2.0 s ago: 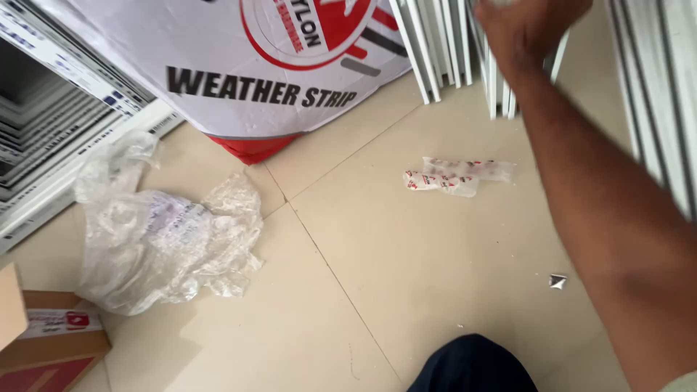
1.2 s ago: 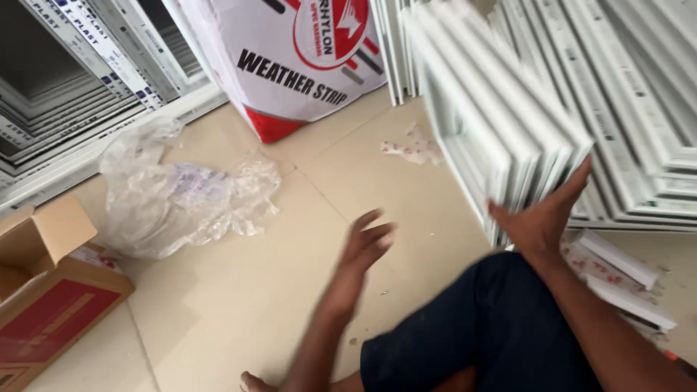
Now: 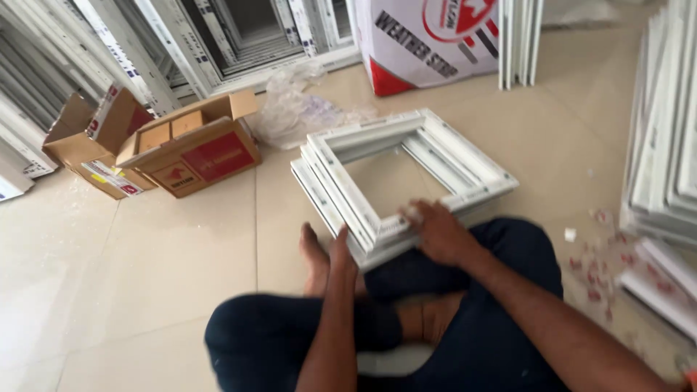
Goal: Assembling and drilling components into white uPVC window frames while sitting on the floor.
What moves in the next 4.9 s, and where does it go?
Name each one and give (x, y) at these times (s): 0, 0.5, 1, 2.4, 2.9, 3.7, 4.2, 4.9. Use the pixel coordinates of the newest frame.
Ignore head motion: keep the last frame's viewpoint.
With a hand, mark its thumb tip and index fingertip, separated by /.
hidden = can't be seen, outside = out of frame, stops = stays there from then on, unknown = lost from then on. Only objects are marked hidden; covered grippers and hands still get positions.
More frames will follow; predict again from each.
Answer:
white uPVC window frame: (409, 169) (413, 164) (429, 165) (515, 108) (553, 101) (552, 108) (563, 118) (573, 125)
white uPVC frame with grey gasket: (400, 182) (392, 183) (392, 173) (410, 180) (386, 107) (396, 145) (365, 148) (360, 182)
left hand: (344, 226)/(351, 223) (335, 226)/(344, 226) (349, 207)/(322, 203) (429, 254)/(407, 218) (380, 115)/(368, 108) (375, 126)/(362, 118) (330, 177)/(328, 173) (326, 220)/(318, 202)
right hand: (415, 242)/(396, 214) (446, 229)/(431, 184) (448, 198)/(454, 172) (583, 187)/(592, 170) (595, 196)/(592, 188) (587, 199)/(591, 191) (581, 201)/(584, 193) (594, 209)/(591, 204)

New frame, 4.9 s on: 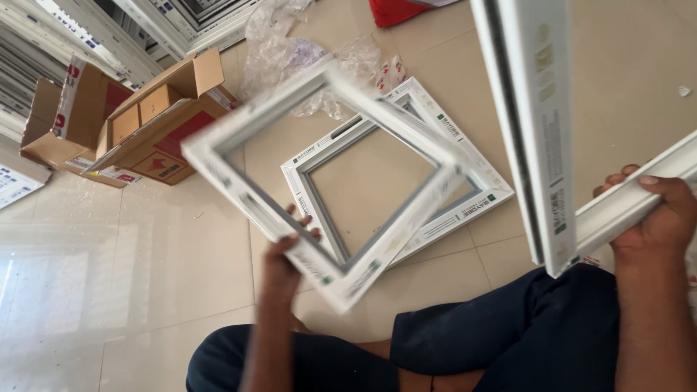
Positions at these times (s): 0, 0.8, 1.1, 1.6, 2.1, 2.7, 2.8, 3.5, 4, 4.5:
white uPVC window frame: (621, 65) (578, 74) (556, 97) (581, 51) (600, 59) (581, 63) (579, 67) (599, 79) (603, 84) (583, 99)
white uPVC frame with grey gasket: (332, 180) (380, 167) (399, 175) (391, 171) (318, 184) (313, 177) (321, 170) (393, 168) (396, 164) (375, 162)
white uPVC frame with grey gasket: (392, 180) (392, 180) (392, 180) (392, 180) (325, 185) (313, 180) (321, 174) (375, 168) stops
left hand: (296, 235)/(291, 205) (320, 123)/(319, 98) (335, 133)/(335, 110) (435, 244)/(432, 201) (274, 241)/(285, 213) (373, 208)/(369, 177) (370, 217)/(372, 186) (315, 231)/(336, 221) (436, 235)/(427, 209) (431, 209)/(419, 175)
right hand: (646, 186)/(642, 178) (639, 194)/(635, 190) (659, 188)/(645, 191) (626, 182)/(621, 171) (620, 177)/(616, 168) (623, 178)/(619, 169) (619, 178)/(617, 170) (626, 184)/(623, 177) (631, 190)/(630, 180) (628, 198)/(627, 187)

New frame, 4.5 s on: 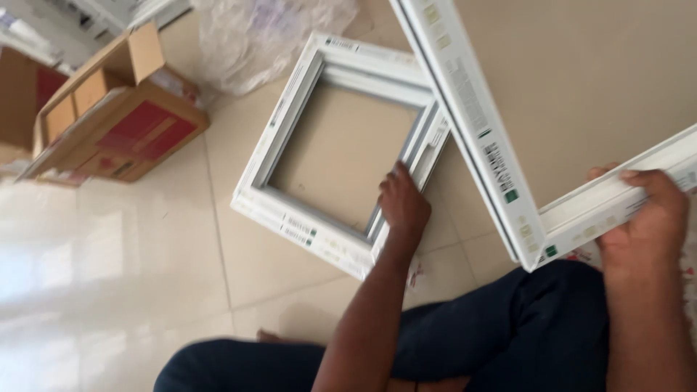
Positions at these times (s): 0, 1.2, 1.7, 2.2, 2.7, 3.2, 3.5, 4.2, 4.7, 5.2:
white uPVC window frame: (577, 60) (437, 80) (347, 89) (325, 115) (406, 62) (419, 134) (399, 147) (371, 150) (360, 150) (353, 153)
white uPVC frame with grey gasket: (343, 152) (378, 162) (374, 154) (374, 154) (374, 154) (374, 154) (374, 154) (356, 158) (346, 161) (339, 163)
white uPVC frame with grey gasket: (340, 163) (376, 167) (371, 161) (371, 161) (371, 161) (371, 161) (371, 161) (358, 160) (349, 163) (343, 164)
clear plastic wrapper with red print: (415, 270) (415, 270) (415, 270) (415, 270) (415, 270) (415, 270) (415, 270) (415, 270) (415, 270) (471, 235)
left hand: (412, 197)/(395, 160) (301, 198)/(305, 175) (277, 212)/(266, 193) (231, 238)/(171, 184) (198, 225)/(150, 222) (345, 201)/(296, 176) (319, 187)/(287, 158) (299, 206)/(290, 201) (293, 212)/(283, 208) (292, 206)/(276, 203)
right hand: (629, 176)/(628, 162) (541, 155)/(546, 139) (491, 176)/(467, 163) (492, 178)/(500, 109) (512, 169)/(512, 155) (477, 203)/(480, 197) (430, 241)/(431, 249) (464, 142)/(476, 117) (359, 289)/(334, 280) (484, 257)/(474, 251)

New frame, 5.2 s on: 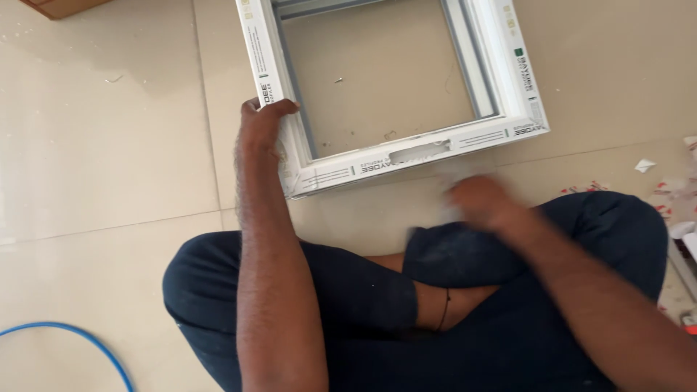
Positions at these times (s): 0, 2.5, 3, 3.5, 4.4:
white uPVC window frame: (387, 65) (338, 65) stops
white uPVC frame with grey gasket: (383, 69) (337, 70) stops
white uPVC frame with grey gasket: (380, 73) (337, 75) stops
clear plastic wrapper with red print: (450, 187) (610, 78) stops
orange and black utility knife: (690, 326) (502, 226) (509, 213) (483, 211) (479, 170)
right hand: (460, 208)/(452, 202) (493, 226)/(485, 196) (493, 222)/(488, 202) (485, 233)/(480, 192) (491, 191)/(495, 154)

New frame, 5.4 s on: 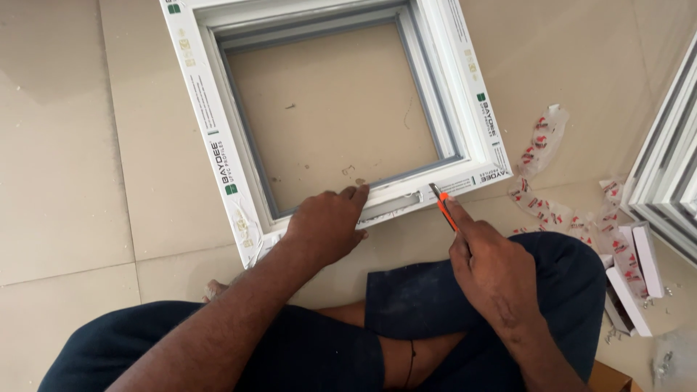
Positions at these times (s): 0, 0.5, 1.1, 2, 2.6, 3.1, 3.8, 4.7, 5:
orange and black utility knife: (450, 215) (446, 247) (369, 241) (381, 266) (387, 278) (380, 267) (377, 276) (359, 208) (392, 186)
left hand: (362, 240)/(359, 186) (363, 236)/(359, 180) (333, 211)/(334, 202) (339, 210)/(329, 199) (336, 221)/(329, 206) (336, 221)/(331, 198) (332, 223)/(325, 200) (321, 225)/(312, 215) (320, 222)/(309, 211)
right hand: (458, 244)/(452, 201) (459, 266)/(452, 228) (382, 273)/(375, 228) (387, 290)/(381, 249) (393, 277)/(387, 248) (384, 270)/(379, 242) (380, 277)/(376, 248) (359, 231)/(356, 227) (372, 213)/(372, 207)

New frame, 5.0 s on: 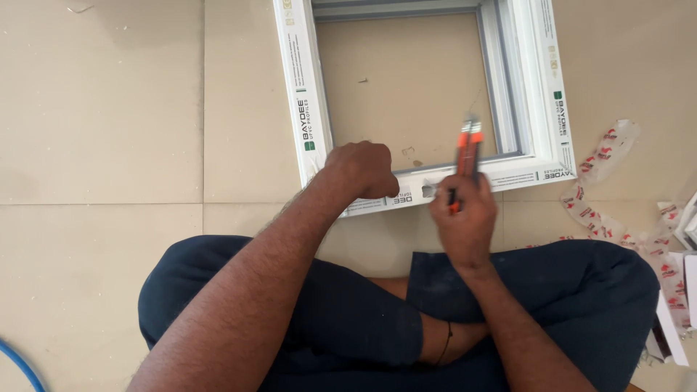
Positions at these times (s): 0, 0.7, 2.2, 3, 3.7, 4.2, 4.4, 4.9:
orange and black utility knife: (466, 163) (616, 174) (585, 206) (585, 207) (555, 207) (519, 212) (516, 207) (527, 240)
strip of white protective film: (441, 192) (535, 202) (582, 224) stops
left hand: (385, 191)/(373, 179) (410, 181)/(419, 161) (463, 191)/(471, 188) (487, 180)/(488, 166) (476, 184)/(475, 183) (481, 184)/(480, 184) (479, 184)/(478, 183) (477, 179)/(477, 176)
right hand: (440, 188)/(442, 182) (581, 207)/(580, 203) (563, 219)/(558, 198) (566, 219)/(562, 196) (544, 220)/(564, 180) (520, 233)/(529, 196) (518, 233)/(524, 196) (531, 263)/(526, 229)

